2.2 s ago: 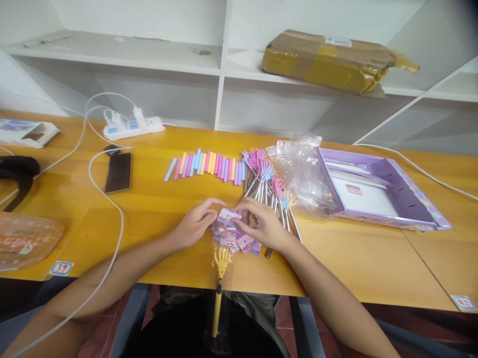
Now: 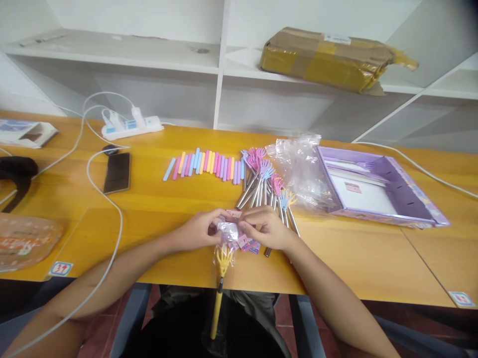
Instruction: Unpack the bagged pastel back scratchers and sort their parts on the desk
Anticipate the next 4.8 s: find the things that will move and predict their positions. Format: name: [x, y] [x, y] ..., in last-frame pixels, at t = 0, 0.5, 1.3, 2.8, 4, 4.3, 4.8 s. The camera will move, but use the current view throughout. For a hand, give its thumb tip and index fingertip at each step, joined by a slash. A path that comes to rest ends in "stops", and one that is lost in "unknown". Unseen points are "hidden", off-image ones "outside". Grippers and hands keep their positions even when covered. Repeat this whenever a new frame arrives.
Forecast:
bagged yellow back scratcher: [221, 281] [238, 246] [354, 170] hidden hidden hidden hidden
pink and purple label card: [227, 232] [211, 196] [364, 135] hidden hidden hidden hidden
light blue handle grip: [169, 169] [169, 169] [169, 169] [166, 169] [216, 199] [217, 199] [220, 204]
blue telescopic back scratcher: [286, 225] [286, 225] [286, 225] [286, 225] [311, 185] [295, 186] [266, 184]
left hand: [229, 239]/[236, 221] [221, 211]/[215, 192] [211, 196]/[215, 194] [167, 177]/[163, 167] [214, 203]/[214, 208] [214, 203]/[218, 202] [216, 207]/[220, 204]
right hand: [240, 223]/[253, 238] [235, 251]/[228, 238] [351, 169]/[350, 171] [301, 180]/[296, 180] [323, 157]/[327, 156] [307, 160]/[310, 165] [283, 165]/[287, 171]

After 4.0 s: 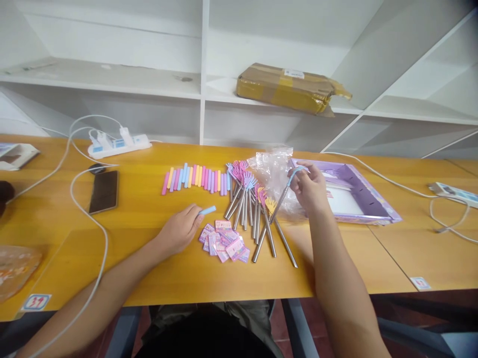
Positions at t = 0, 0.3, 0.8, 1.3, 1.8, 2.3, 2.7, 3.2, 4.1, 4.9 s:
light blue handle grip: [205, 212] [205, 212] [208, 216] [202, 210] [200, 209] [200, 211] [198, 211] [177, 225] [133, 253] [204, 265]
blue telescopic back scratcher: [284, 194] [271, 195] [248, 195] [243, 192] [239, 194] [225, 201] [220, 204] [221, 215] [249, 250] [223, 260]
left hand: [203, 216]/[203, 221] [203, 216]/[207, 214] [205, 220]/[209, 216] [200, 214]/[203, 207] [197, 214]/[203, 206] [198, 216]/[206, 208] [198, 215]/[204, 207] [201, 220]/[206, 215] [139, 256]/[141, 247] [205, 265]/[206, 264]
right hand: [293, 169]/[297, 168] [281, 172]/[284, 176] [262, 177]/[266, 182] [263, 180]/[263, 183] [259, 188]/[261, 186] [238, 207]/[240, 197] [233, 214]/[232, 201] [237, 216]/[235, 215] unknown

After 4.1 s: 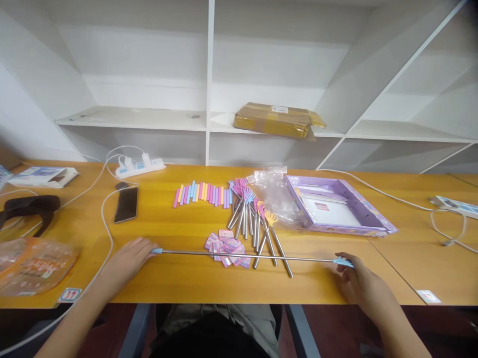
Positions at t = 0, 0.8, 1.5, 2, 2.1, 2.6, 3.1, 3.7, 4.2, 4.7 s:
light blue handle grip: [152, 252] [210, 265] [206, 267] [148, 259] [152, 256] [156, 253] [176, 261] [208, 273] [208, 269] [146, 262]
blue telescopic back scratcher: [250, 257] [227, 263] [224, 269] [254, 264] [253, 261] [252, 256] [245, 257] [231, 275] [230, 270] [255, 262]
left hand: [156, 255]/[157, 250] [211, 266]/[212, 267] [209, 270]/[210, 267] [146, 258]/[151, 253] [153, 260]/[156, 255] [162, 256]/[162, 252] [181, 265]/[180, 260] [213, 276]/[213, 273] [210, 272]/[211, 267] [145, 261]/[147, 256]

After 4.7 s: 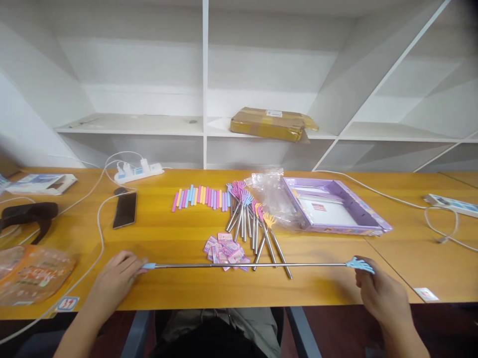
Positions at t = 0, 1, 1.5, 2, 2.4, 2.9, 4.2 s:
light blue handle grip: [146, 266] [189, 272] [209, 251] [200, 227] [201, 228] [204, 230] [245, 232]
blue telescopic back scratcher: [255, 265] [249, 262] [228, 241] [213, 216] [214, 219] [213, 216] [255, 211]
clear plastic sleeve bag: hidden hidden hidden [274, 188] [278, 188] [240, 189] [172, 207]
left hand: [144, 266]/[146, 261] [190, 276]/[192, 270] [209, 251]/[211, 249] [205, 227]/[205, 231] [206, 228]/[206, 232] [213, 235]/[215, 236] [189, 211]/[190, 215]
right hand: [358, 267]/[354, 267] [290, 257]/[300, 252] [271, 224]/[266, 220] [276, 202]/[284, 198] [279, 199]/[290, 191] [240, 218]/[244, 197] [257, 204]/[252, 214]

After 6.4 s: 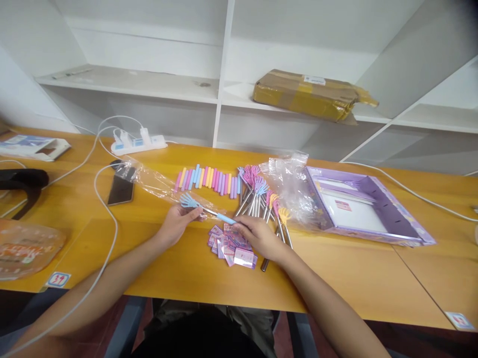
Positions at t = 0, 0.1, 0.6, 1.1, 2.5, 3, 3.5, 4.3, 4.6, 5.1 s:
light blue handle grip: [226, 220] [225, 222] [217, 221] [218, 225] [203, 216] [215, 224] [215, 226] [216, 234] [217, 271] [222, 301]
blue telescopic back scratcher: [208, 211] [207, 213] [200, 207] [201, 211] [193, 201] [208, 205] [207, 207] [214, 212] [228, 246] [224, 271]
clear plastic sleeve bag: [169, 190] [169, 196] [179, 189] [182, 194] [193, 203] [205, 202] [205, 203] [213, 208] [231, 241] [224, 271]
left hand: [201, 209]/[200, 210] [206, 216]/[205, 216] [199, 205]/[198, 207] [204, 211]/[203, 212] [215, 228]/[213, 212] [219, 243]/[220, 217] [219, 244]/[217, 222] [220, 249]/[224, 230] [219, 287]/[227, 272] [218, 233]/[218, 209]
right hand: [234, 224]/[234, 232] [232, 227]/[231, 234] [237, 224]/[234, 224] [230, 241]/[234, 233] [229, 245]/[224, 244] [225, 244]/[225, 243] [224, 242]/[225, 224] [224, 242]/[227, 242] [229, 235]/[228, 237] [228, 252]/[227, 254]

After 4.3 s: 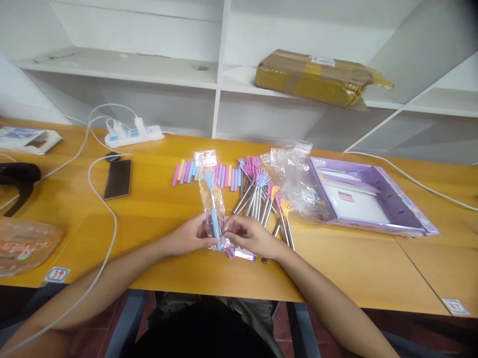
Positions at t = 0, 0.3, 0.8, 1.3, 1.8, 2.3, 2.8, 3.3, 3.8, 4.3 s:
light blue handle grip: [216, 228] [217, 265] [222, 294] [219, 307] [206, 309] [206, 312] [204, 316] stops
blue telescopic back scratcher: [213, 206] [228, 240] [224, 265] [218, 277] [209, 279] [210, 281] [211, 284] [209, 291] stops
clear plastic sleeve bag: [212, 201] [231, 234] [224, 265] [218, 273] [209, 276] [210, 278] [211, 282] [209, 287] stops
pink and purple label card: hidden hidden hidden hidden [242, 247] [243, 248] [228, 218] stops
left hand: [220, 243]/[224, 223] [219, 280]/[227, 266] [218, 227]/[217, 202] [216, 224]/[213, 211] [215, 222]/[215, 212] [210, 213]/[215, 214] [215, 214]/[221, 217] [218, 232]/[221, 218] stops
right hand: [224, 236]/[227, 235] [229, 229]/[228, 231] [228, 246]/[227, 248] [246, 248]/[255, 235] [247, 244]/[252, 242] [248, 252]/[256, 246] [231, 225]/[239, 226] [233, 223]/[236, 220] [233, 223]/[236, 221] [235, 221]/[236, 217]

